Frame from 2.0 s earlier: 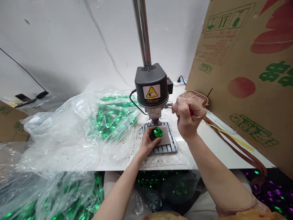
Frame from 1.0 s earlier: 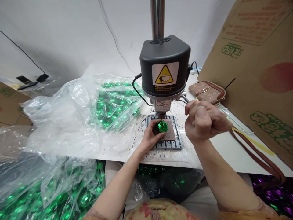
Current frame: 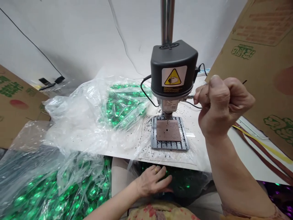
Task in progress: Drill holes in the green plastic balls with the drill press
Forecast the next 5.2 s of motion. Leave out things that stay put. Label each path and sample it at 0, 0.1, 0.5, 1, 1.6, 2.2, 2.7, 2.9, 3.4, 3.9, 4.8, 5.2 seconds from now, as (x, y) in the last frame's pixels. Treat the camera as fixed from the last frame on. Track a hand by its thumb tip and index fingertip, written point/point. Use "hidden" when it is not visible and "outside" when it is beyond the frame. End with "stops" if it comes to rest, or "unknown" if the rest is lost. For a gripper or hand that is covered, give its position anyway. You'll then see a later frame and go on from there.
drill press feed lever with red grip: (204, 98) (204, 98) (205, 97) (205, 97) (209, 98) (212, 98) (212, 98) (211, 95) (206, 100) (204, 104) (205, 97) (207, 93)
shiny green plastic ball: hidden hidden (142, 112) (143, 112) (155, 122) (162, 125) (166, 127) (167, 127) (168, 127) (168, 127) (168, 127) (174, 174)
right hand: (212, 79)/(216, 105) (211, 80)/(215, 105) (212, 80)/(213, 105) (212, 82)/(215, 108) (214, 81)/(210, 108) (216, 81)/(211, 108) (214, 78)/(211, 106) (214, 72)/(212, 101) (212, 89)/(212, 113) (207, 99)/(212, 120) (212, 80)/(215, 108) (214, 60)/(219, 92)

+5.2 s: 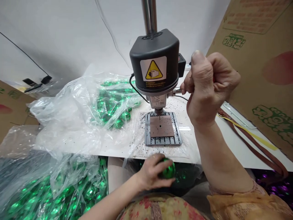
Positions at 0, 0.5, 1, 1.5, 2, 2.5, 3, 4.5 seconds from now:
drill press feed lever with red grip: (190, 87) (189, 88) (188, 88) (190, 89) (193, 90) (194, 90) (193, 88) (189, 100)
shiny green plastic ball: (136, 103) (136, 103) (136, 102) (143, 110) (157, 121) (161, 120) (162, 122) (159, 124)
left hand: (170, 174)/(170, 159) (142, 126)/(146, 124) (137, 106)/(138, 101) (145, 112)/(143, 105) (158, 125)/(156, 117) (161, 126)/(159, 116) (165, 129)/(160, 117) (165, 129)/(160, 117)
right hand: (194, 51)/(202, 86) (196, 61)/(200, 92) (195, 64)/(202, 95) (194, 66)/(198, 96) (198, 65)/(198, 97) (197, 67)/(197, 97) (195, 63)/(198, 95) (191, 93)/(196, 116)

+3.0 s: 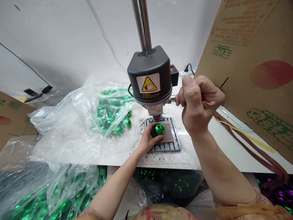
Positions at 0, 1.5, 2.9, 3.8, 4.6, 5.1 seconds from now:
drill press feed lever with red grip: (185, 98) (183, 108) (183, 101) (186, 100) (186, 102) (184, 107)
shiny green plastic ball: hidden hidden (137, 123) (156, 127) (160, 129) (160, 129)
left hand: (164, 135)/(159, 124) (164, 135)/(159, 124) (140, 123)/(138, 117) (158, 130)/(154, 121) (164, 134)/(158, 123) (164, 134)/(158, 124)
right hand: (184, 78)/(190, 104) (184, 103)/(191, 123) (184, 80)/(191, 105) (187, 79)/(192, 106) (186, 85)/(191, 110) (186, 102)/(192, 120)

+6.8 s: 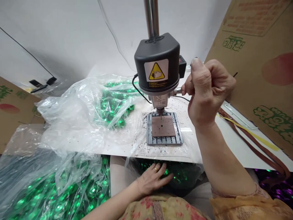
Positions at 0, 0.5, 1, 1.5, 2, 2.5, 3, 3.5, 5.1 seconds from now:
drill press feed lever with red grip: (190, 89) (189, 90) (189, 89) (191, 91) (192, 91) (192, 85) (190, 95) (190, 98) (190, 89)
shiny green plastic ball: (131, 108) (134, 109) (136, 109) (151, 116) (160, 119) (164, 121) (164, 121) (163, 121) (162, 145)
left hand: (165, 181)/(173, 177) (137, 112)/(140, 109) (141, 112)/(142, 108) (151, 116)/(150, 111) (161, 124)/(157, 116) (166, 127)/(160, 118) (167, 128)/(162, 117) (167, 128)/(161, 118) (164, 156)/(165, 147)
right hand: (195, 62)/(200, 91) (191, 70)/(196, 96) (193, 72)/(198, 99) (193, 74)/(197, 100) (195, 75)/(195, 101) (192, 60)/(197, 90) (194, 85)/(197, 109) (191, 93)/(199, 113) (193, 65)/(200, 93)

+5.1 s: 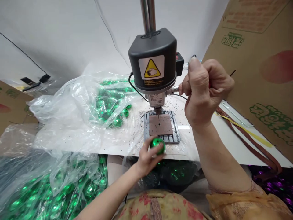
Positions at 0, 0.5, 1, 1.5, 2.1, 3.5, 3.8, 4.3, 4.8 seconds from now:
drill press feed lever with red grip: (188, 87) (187, 89) (186, 90) (187, 91) (188, 91) (189, 84) (188, 93) (187, 98) (187, 101)
shiny green plastic ball: (125, 113) (125, 113) (134, 115) (142, 117) (156, 118) (160, 120) stops
left hand: (162, 154)/(162, 146) (157, 168)/(164, 166) unknown
right hand: (191, 61)/(198, 91) (191, 67)/(198, 95) (191, 71)/(199, 97) (192, 72)/(199, 99) (193, 74)/(196, 101) (190, 60)/(196, 91) (191, 79)/(194, 106) (190, 92)/(196, 113) (184, 102)/(195, 118)

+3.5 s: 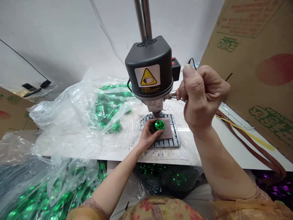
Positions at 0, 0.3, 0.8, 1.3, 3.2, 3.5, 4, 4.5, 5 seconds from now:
drill press feed lever with red grip: (185, 92) (185, 100) (185, 104) (184, 107) (184, 92) (185, 92) (188, 94) (189, 93) (188, 89)
shiny green plastic ball: (128, 112) (128, 112) (128, 112) (128, 112) (132, 109) (139, 118) (151, 125) (156, 125) (160, 126)
left hand: (163, 130)/(157, 121) (163, 130)/(157, 121) (163, 130)/(157, 121) (163, 130)/(157, 121) (135, 110)/(135, 106) (135, 112)/(140, 110) (154, 127)/(151, 118) (160, 130)/(156, 120) (163, 130)/(158, 119)
right hand: (185, 69)/(193, 98) (187, 87)/(192, 113) (186, 99)/(194, 118) (182, 108)/(193, 124) (186, 65)/(191, 95) (187, 67)/(191, 96) (186, 69)/(192, 99) (186, 70)/(192, 99) (186, 59)/(193, 92)

